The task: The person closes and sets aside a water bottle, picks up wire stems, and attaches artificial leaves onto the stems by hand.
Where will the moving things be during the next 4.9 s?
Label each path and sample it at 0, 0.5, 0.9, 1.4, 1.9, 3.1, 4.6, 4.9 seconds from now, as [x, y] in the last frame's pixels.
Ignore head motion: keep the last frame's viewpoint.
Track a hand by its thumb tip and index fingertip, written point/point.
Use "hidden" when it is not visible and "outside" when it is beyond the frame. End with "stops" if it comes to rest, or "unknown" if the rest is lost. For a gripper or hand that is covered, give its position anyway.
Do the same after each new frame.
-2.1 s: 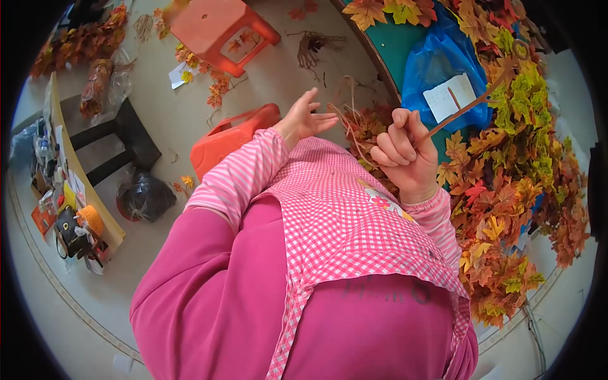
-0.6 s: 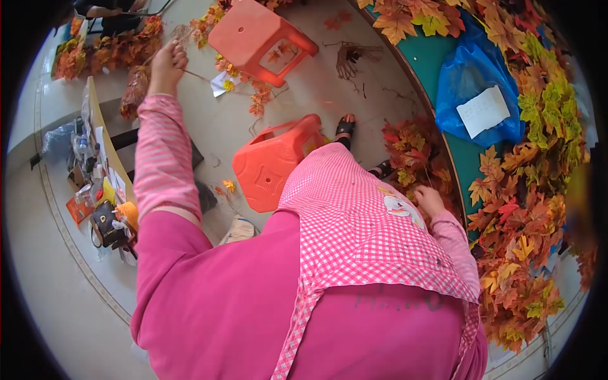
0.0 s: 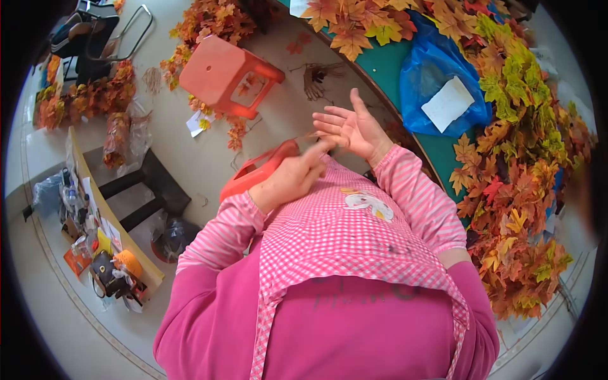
brown wire stem with loop end: [309, 138] [303, 147] [289, 136] [343, 129] [302, 167] [443, 138] [480, 176] [479, 170]
salmon-orange maple leaf sprig: hidden hidden hidden hidden hidden hidden [527, 191] [525, 178]
left hand: [320, 168]/[328, 144] [314, 176]/[325, 160] [272, 90]/[297, 89] [317, 111]/[327, 111] [280, 146]/[288, 145] [435, 152]/[441, 151] [498, 144]/[495, 140] [491, 155]/[490, 152]
right hand: [349, 94]/[323, 111] [308, 146]/[308, 150] [340, 151]/[333, 150] [347, 71]/[346, 45] outside [451, 142]/[441, 142] [520, 206]/[520, 205] [523, 200]/[522, 200]

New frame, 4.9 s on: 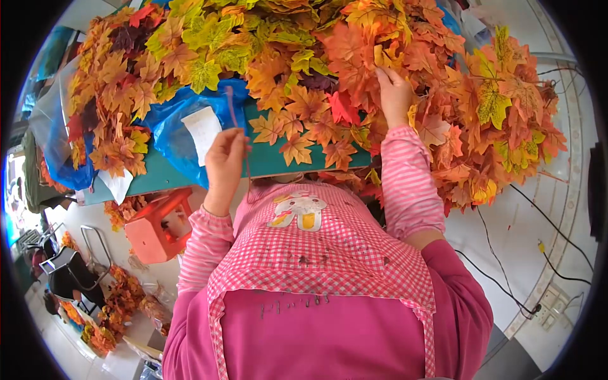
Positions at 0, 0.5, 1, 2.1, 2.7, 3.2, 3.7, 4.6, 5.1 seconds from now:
brown wire stem with loop end: [247, 163] [255, 175] [268, 156] [246, 143] [247, 142] [245, 142] [244, 141] [228, 139] [239, 167]
salmon-orange maple leaf sprig: [351, 49] [347, 47] [290, 153] [264, 165] [266, 165] [264, 165] [264, 163] [240, 123] [254, 175]
left hand: [241, 137]/[242, 132] [255, 154]/[256, 148] [264, 158]/[266, 150] [245, 147]/[242, 138] [247, 146]/[245, 141] [245, 146]/[243, 142] [244, 147]/[244, 141] [211, 131]/[220, 132] [242, 163]/[245, 160]
right hand: [376, 70]/[379, 68] [382, 66]/[384, 63] [286, 130]/[281, 124] [256, 144]/[254, 142] [256, 146]/[255, 144] [255, 144]/[253, 143] [255, 144]/[252, 141] [264, 143]/[255, 157] [269, 146]/[265, 140]

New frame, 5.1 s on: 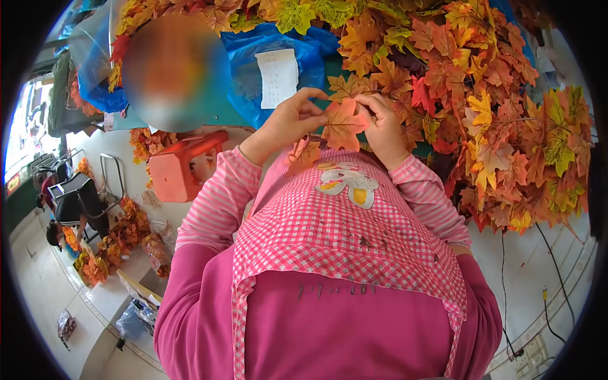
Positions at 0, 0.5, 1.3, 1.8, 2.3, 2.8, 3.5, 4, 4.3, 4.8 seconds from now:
brown wire stem with loop end: [318, 119] [339, 134] [324, 124] [322, 111] [324, 112] [325, 113] [325, 115] [314, 111] [327, 110] [345, 140]
salmon-orange maple leaf sprig: [333, 131] [331, 140] [336, 133] [330, 128] [330, 129] [329, 131] [330, 136] [317, 134] [330, 139] [318, 147]
yellow-green maple leaf sprig: hidden hidden [403, 38] [350, 130] [348, 131] [347, 133] [347, 134] [342, 85] [345, 92] [344, 104]
left hand: [323, 115]/[326, 113] [317, 136]/[318, 136] [326, 120]/[326, 117] [322, 112]/[323, 113] [320, 114]/[322, 115] [323, 115]/[324, 115] [324, 118]/[325, 115] [312, 108]/[317, 111] [318, 120]/[316, 109] [337, 129]/[337, 120]
right hand: [358, 106]/[355, 99] [349, 135]/[348, 135] [414, 19]/[415, 18] [342, 108]/[338, 106] [342, 108]/[338, 106] [339, 108]/[336, 108] [340, 111]/[335, 107] [363, 82]/[349, 89] [362, 110]/[358, 107] [361, 117]/[363, 118]

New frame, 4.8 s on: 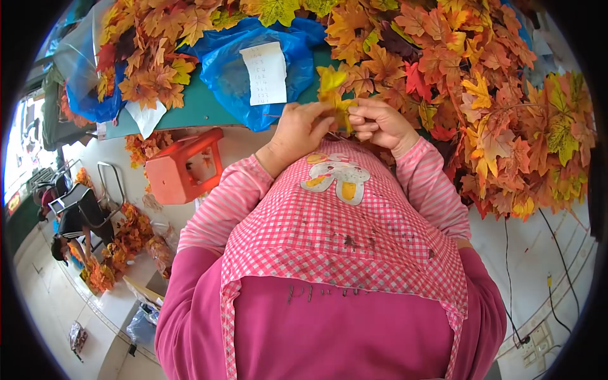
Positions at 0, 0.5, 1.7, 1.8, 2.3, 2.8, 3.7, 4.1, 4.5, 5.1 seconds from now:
brown wire stem with loop end: [337, 133] [300, 140] [315, 117] [315, 116] [315, 117] [317, 116] [319, 115] [305, 132] [309, 140] [319, 130]
salmon-orange maple leaf sprig: [311, 142] [300, 151] hidden hidden hidden hidden [314, 145] [283, 164] [253, 183] hidden
yellow-green maple leaf sprig: [334, 95] [327, 131] [308, 103] [310, 103] [314, 104] [320, 102] [272, 104] [256, 133] [260, 129] [268, 124]
tan-orange maple leaf sprig: [356, 81] [344, 90] [333, 125] [333, 125] [330, 128] [323, 140] [308, 104] hidden hidden hidden
left hand: [328, 122]/[328, 112] [307, 132]/[310, 134] [309, 118]/[308, 115] [311, 117]/[309, 115] [310, 118]/[308, 116] [309, 117]/[311, 114] [304, 134]/[304, 116] [297, 131]/[299, 125] [244, 133]/[244, 128] [309, 125]/[311, 122]
right hand: [353, 108]/[356, 109] [352, 93]/[356, 91] [330, 110]/[329, 105] [331, 111]/[329, 105] [328, 115]/[325, 109] [321, 123]/[318, 117] [333, 111]/[327, 103] [319, 138]/[315, 133] [331, 158]/[328, 153] [445, 49]/[447, 53]

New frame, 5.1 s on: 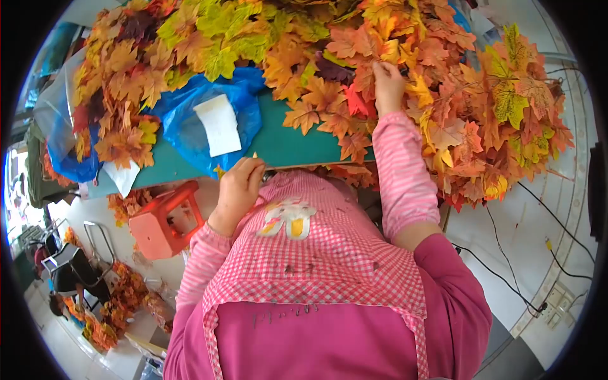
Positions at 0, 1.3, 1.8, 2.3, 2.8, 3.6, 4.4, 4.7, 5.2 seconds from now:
brown wire stem with loop end: [268, 169] [258, 154] [262, 155] [260, 175] [249, 210] [271, 176] [319, 154] [326, 158] [304, 163]
yellow-green maple leaf sprig: [222, 172] [220, 160] [223, 159] [212, 183] [189, 208] [209, 205] [257, 177] [259, 172] [244, 176]
coral-red maple leaf sprig: [356, 46] [266, 170] [264, 172] [269, 184] [243, 219] [248, 221] [305, 181] [314, 178] hidden
bright yellow-orange maple leaf sprig: hidden hidden hidden hidden hidden [383, 10] outside outside [285, 157]
left hand: [259, 167]/[260, 164] [255, 157]/[258, 158] [259, 159]/[261, 160] [254, 175]/[260, 179] [238, 217]/[237, 210] [235, 200]/[237, 195] [287, 172]/[288, 168] [296, 172]/[297, 168] [293, 173]/[294, 165]
right hand: [376, 62]/[380, 65] [270, 147]/[268, 145] [268, 152]/[265, 149] [268, 164]/[270, 165] [263, 198]/[266, 202] [303, 171]/[315, 178] [407, 10]/[406, 14] outside [299, 152]/[300, 148]

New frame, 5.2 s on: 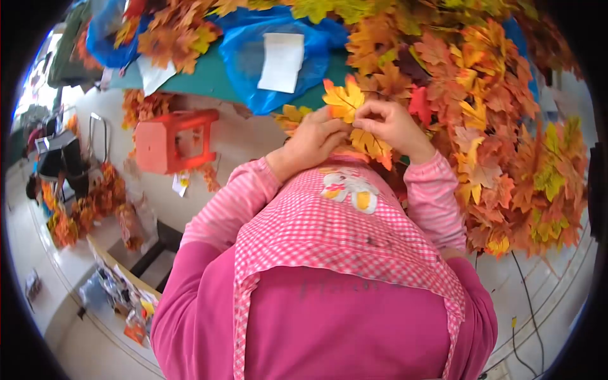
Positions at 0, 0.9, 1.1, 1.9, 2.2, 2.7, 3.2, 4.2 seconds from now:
brown wire stem with loop end: [354, 134] [310, 125] [311, 127] [309, 131] [309, 129] [308, 129] [308, 130] [300, 134]
yellow-green maple leaf sprig: [292, 118] [266, 121] [266, 121] [265, 122] [264, 122] [265, 121] [266, 123] hidden
bright yellow-orange maple leaf sprig: [356, 116] [316, 135] [316, 138] [310, 139] [309, 138] [307, 140] [307, 145] [293, 150]
left hand: [342, 138]/[346, 131] [306, 128]/[307, 123] [306, 131]/[307, 126] [303, 135]/[304, 133] [304, 134]/[303, 132] [304, 134]/[301, 132] [306, 136]/[301, 134] [297, 131]/[304, 138]
right hand: [360, 121]/[361, 118] [323, 122]/[321, 119] [323, 123]/[322, 122] [319, 130]/[320, 125] [317, 131]/[317, 125] [321, 130]/[320, 124] [320, 132]/[319, 127] [307, 138]/[301, 128]

